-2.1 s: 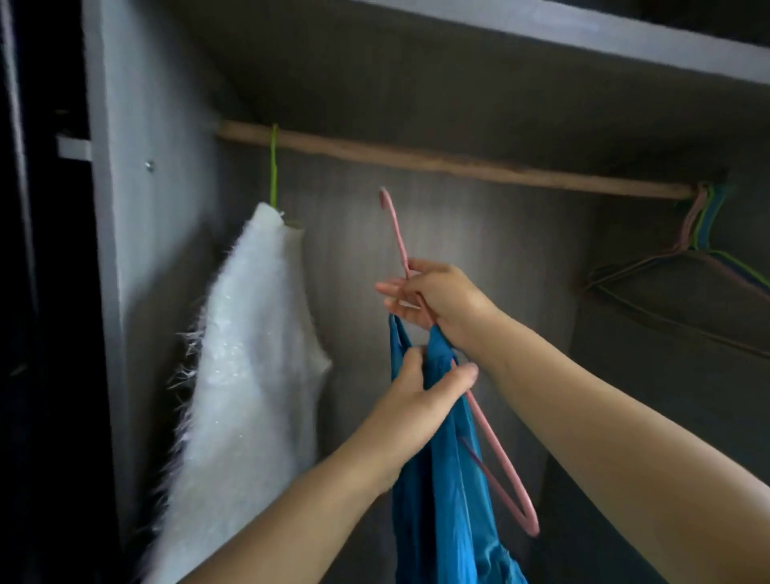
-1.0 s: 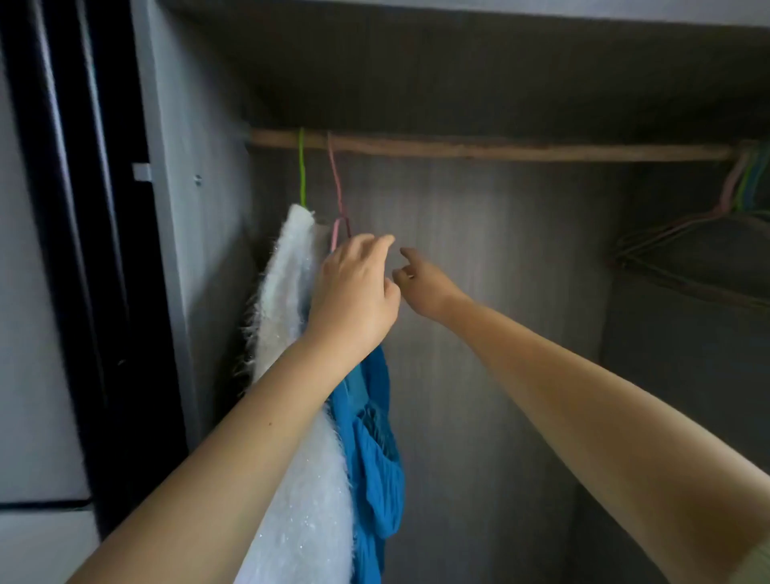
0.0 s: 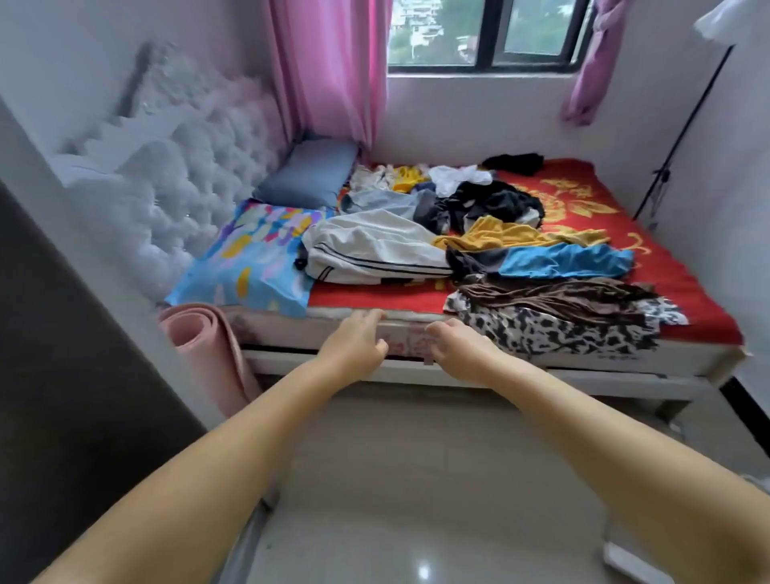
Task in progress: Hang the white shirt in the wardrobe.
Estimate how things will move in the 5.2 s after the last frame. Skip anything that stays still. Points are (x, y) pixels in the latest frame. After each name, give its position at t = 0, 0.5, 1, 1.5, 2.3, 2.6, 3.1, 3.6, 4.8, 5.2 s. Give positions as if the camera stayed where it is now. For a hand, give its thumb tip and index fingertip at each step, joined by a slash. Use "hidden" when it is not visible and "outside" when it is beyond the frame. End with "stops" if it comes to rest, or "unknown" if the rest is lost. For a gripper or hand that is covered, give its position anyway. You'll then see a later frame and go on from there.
white shirt: hidden hidden outside outside outside outside outside outside (559, 259) (465, 218)
left hand: (381, 337)/(384, 311) (579, 333)/(586, 315) (733, 366)/(749, 363) outside outside outside outside outside (616, 179)/(597, 195) (475, 140)/(442, 138)
right hand: (430, 342)/(424, 327) (649, 373)/(639, 363) outside outside outside outside outside outside (620, 184)/(621, 213) (542, 127)/(558, 159)

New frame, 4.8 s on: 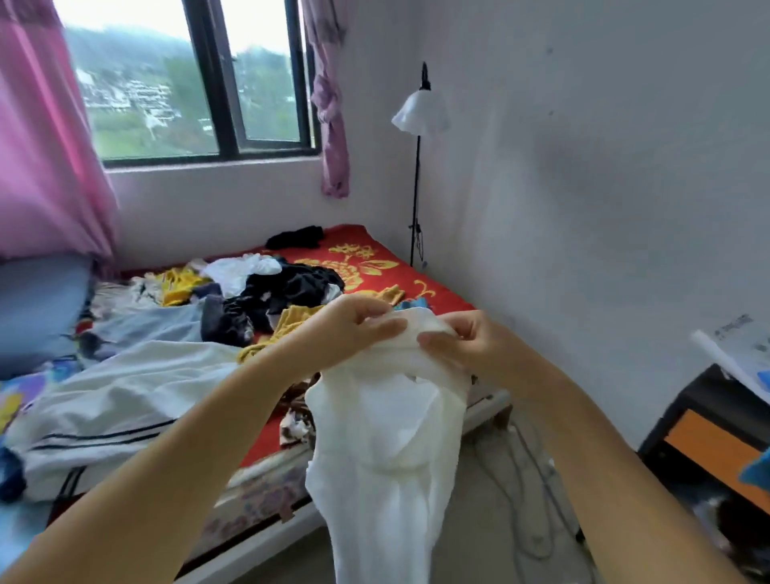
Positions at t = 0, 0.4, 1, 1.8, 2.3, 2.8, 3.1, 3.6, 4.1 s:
white shirt: (387, 446) (227, 475) outside hidden hidden hidden hidden hidden hidden
left hand: (406, 319)/(393, 340) (202, 326)/(132, 345) (50, 501)/(69, 419) unknown
right hand: (416, 333)/(427, 355) (296, 299)/(334, 325) (278, 384)/(292, 395) unknown

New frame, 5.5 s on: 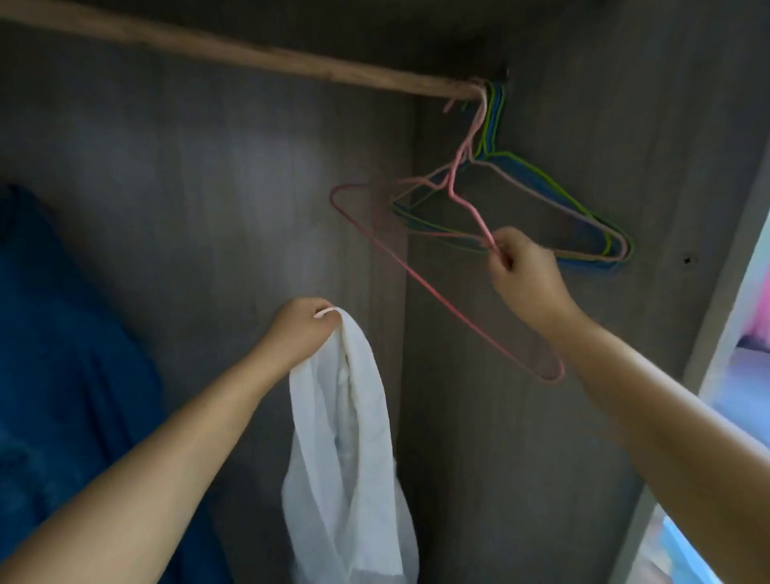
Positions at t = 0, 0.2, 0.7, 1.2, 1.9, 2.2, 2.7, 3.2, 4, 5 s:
white shirt: (346, 458) (326, 548) outside outside outside outside outside outside outside outside
pink hanger: (445, 247) (420, 419) outside outside outside outside outside outside (344, 569) outside
left hand: (330, 312)/(335, 327) (313, 390)/(288, 411) (237, 473)/(220, 503) outside outside outside outside outside (144, 498)/(170, 452) outside/(24, 259)
right hand: (491, 252)/(485, 252) (440, 383)/(435, 397) outside outside outside outside outside outside (612, 524)/(637, 575) outside

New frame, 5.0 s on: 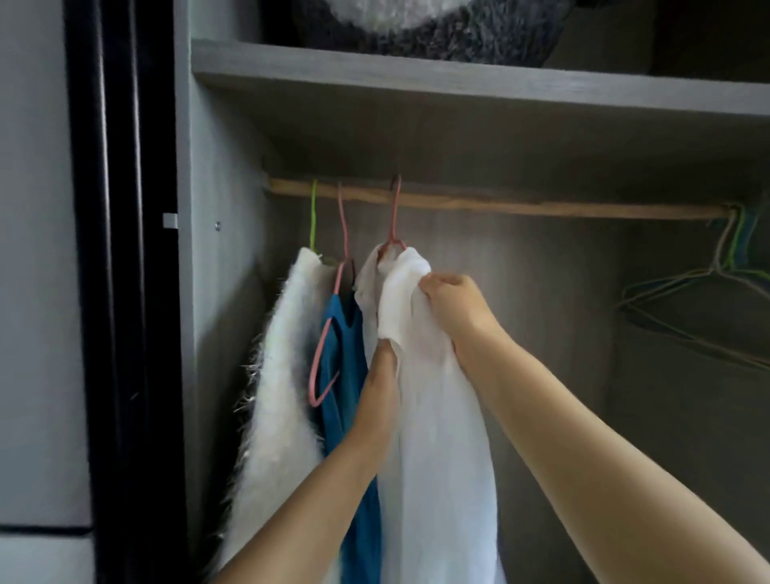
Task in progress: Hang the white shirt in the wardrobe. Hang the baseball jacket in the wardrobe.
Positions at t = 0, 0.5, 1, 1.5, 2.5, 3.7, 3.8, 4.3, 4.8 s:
white shirt: (433, 421) (390, 449) (363, 422) stops
pink hanger: (393, 241) (380, 260) stops
left hand: (391, 333)/(408, 335) (355, 391)/(355, 372) (573, 512)/(563, 439) outside unknown
right hand: (426, 282)/(408, 290) (390, 311)/(378, 323) (604, 506)/(582, 485) unknown

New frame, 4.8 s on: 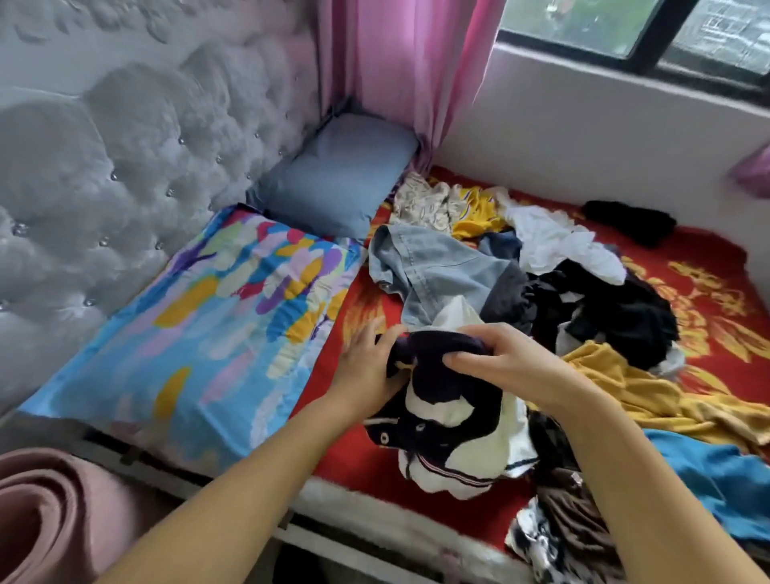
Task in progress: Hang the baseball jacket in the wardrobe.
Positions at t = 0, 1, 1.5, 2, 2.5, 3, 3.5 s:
white and navy baseball jacket: (455, 409) outside hidden hidden hidden hidden hidden
left hand: (404, 368)/(404, 332) outside unknown

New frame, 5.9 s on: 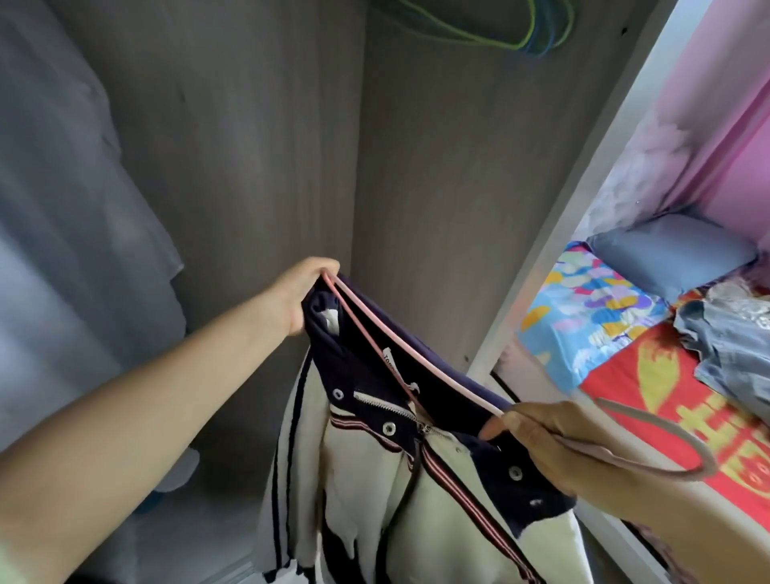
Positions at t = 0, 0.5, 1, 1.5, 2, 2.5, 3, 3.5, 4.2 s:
white and navy baseball jacket: hidden hidden hidden (395, 451) (343, 398) (92, 102) outside outside outside
pale pink hanger: hidden hidden hidden (431, 367) (332, 279) outside outside outside outside

